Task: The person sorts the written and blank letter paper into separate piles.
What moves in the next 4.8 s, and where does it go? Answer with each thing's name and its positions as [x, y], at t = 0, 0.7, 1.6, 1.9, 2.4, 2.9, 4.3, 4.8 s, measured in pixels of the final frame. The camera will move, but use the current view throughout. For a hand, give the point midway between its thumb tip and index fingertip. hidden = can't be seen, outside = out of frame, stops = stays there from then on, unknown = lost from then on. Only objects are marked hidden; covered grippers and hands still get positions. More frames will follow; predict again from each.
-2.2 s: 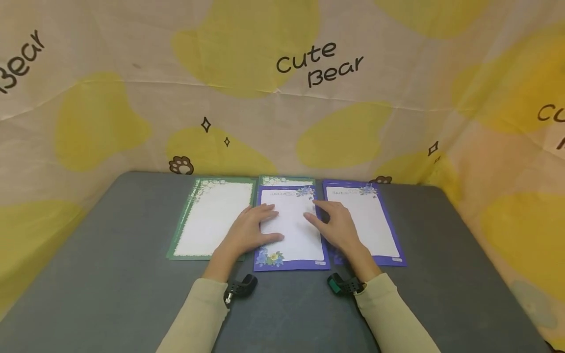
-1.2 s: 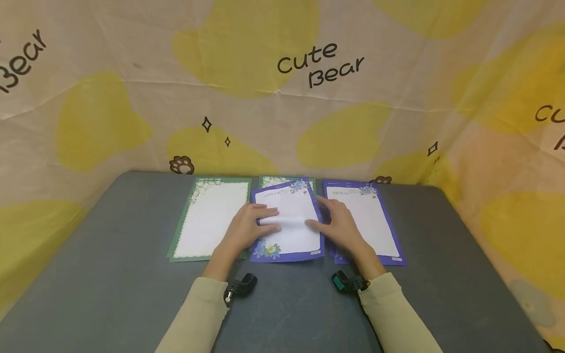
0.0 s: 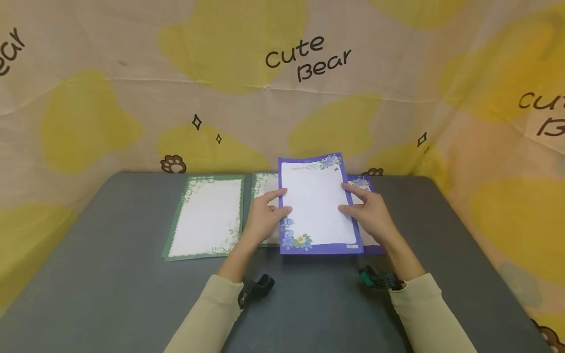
purple-bordered floral letter sheet: [317, 204] [364, 211] [358, 217] [353, 219] stops
green-bordered floral letter sheet: [267, 196] [267, 196] [267, 196] [267, 196] [280, 211] [280, 214] [274, 205] [251, 203]
left hand: [286, 199] [327, 212] [331, 220] [288, 210] [269, 218] [269, 218] [253, 193] [228, 194]
right hand: [338, 195] [378, 203] [374, 209] [374, 207] [305, 208] [286, 222] [301, 190] [276, 193]

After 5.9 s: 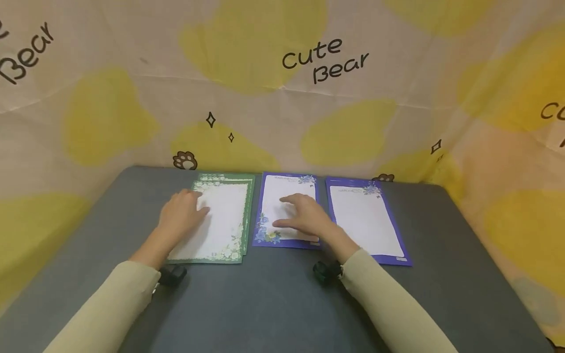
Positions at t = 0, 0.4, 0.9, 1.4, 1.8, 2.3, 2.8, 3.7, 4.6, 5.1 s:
purple-bordered floral letter sheet: [289, 209] [293, 208] [294, 208] [294, 207] [303, 202] [322, 200] [349, 201] [366, 219] stops
green-bordered floral letter sheet: hidden hidden [277, 203] [277, 203] [277, 203] [277, 203] [277, 203] [277, 203] [277, 203] [294, 206]
right hand: [273, 212] [299, 214] [300, 213] [316, 188] [316, 188] [340, 187] [372, 187] [385, 212] [322, 199] [298, 209]

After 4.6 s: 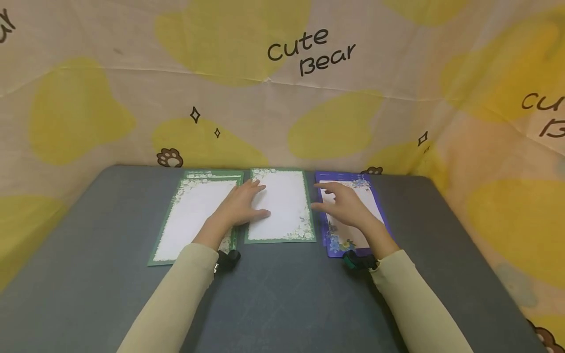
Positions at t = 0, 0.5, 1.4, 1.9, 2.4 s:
green-bordered floral letter sheet: [280, 204] [281, 205] [279, 202] [262, 210] [229, 201]
left hand: [264, 198] [265, 203] [264, 194] [240, 183] [208, 192]
right hand: [312, 195] [288, 205] [299, 180] [282, 185] [256, 190]

